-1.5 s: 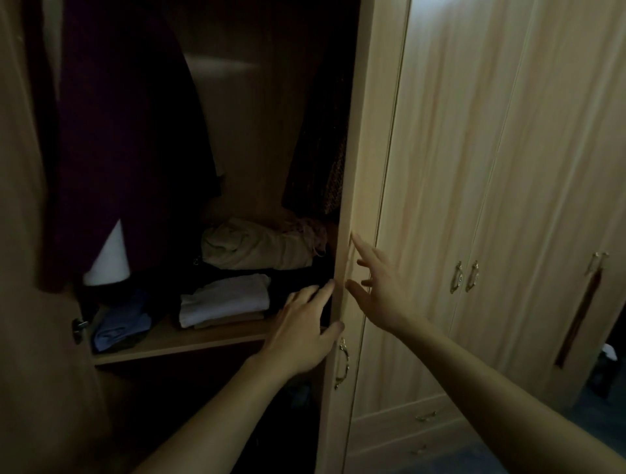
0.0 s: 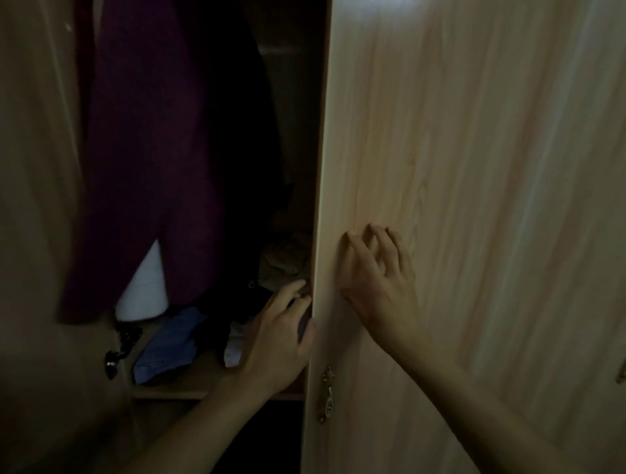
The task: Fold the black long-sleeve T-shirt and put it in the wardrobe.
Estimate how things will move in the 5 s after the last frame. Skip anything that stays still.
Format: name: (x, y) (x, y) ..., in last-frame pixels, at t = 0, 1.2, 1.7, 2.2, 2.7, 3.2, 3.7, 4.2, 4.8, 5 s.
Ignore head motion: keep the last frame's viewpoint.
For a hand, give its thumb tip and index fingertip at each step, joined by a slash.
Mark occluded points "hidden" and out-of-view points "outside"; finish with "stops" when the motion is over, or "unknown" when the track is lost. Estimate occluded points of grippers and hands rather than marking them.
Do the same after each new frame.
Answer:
light wood wardrobe door with brass handle: (430, 235) (409, 224) (397, 219) stops
light wood wardrobe door with brass handle: (35, 235) (35, 235) (35, 235) (35, 235) (35, 235) (35, 235) outside outside (60, 198) (104, 197)
left hand: (318, 318)/(316, 298) (300, 303)/(293, 266) (285, 324)/(275, 284) (119, 395)/(139, 335) outside/(49, 424) outside unknown
right hand: (343, 287)/(355, 234) (323, 279)/(339, 221) (304, 296)/(319, 253) (209, 378)/(228, 310) outside/(117, 431) outside outside outside outside (53, 458)/(100, 305)

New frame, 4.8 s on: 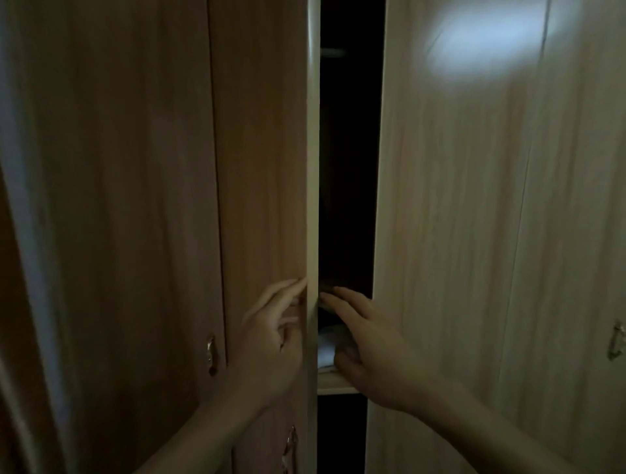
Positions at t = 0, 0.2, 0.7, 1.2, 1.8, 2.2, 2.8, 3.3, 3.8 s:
light wood wardrobe door with brass handle: (268, 239) (279, 238) (288, 235) (295, 235) (294, 231) (289, 226) stops
left hand: (293, 317)/(312, 275) (324, 313)/(337, 279) (361, 309)/(354, 254) (368, 314)/(364, 252) (373, 296)/(368, 250) (363, 300)/(363, 248) (359, 292)/(360, 244) (360, 291)/(359, 243) (373, 269)/(362, 243)
right hand: (332, 345)/(324, 288) (344, 341)/(346, 280) (368, 314)/(373, 268) (374, 307)/(382, 260) (376, 281)/(378, 256) (377, 277)/(397, 233) (377, 279)/(390, 235) (380, 282)/(391, 236) (397, 271)/(405, 241)

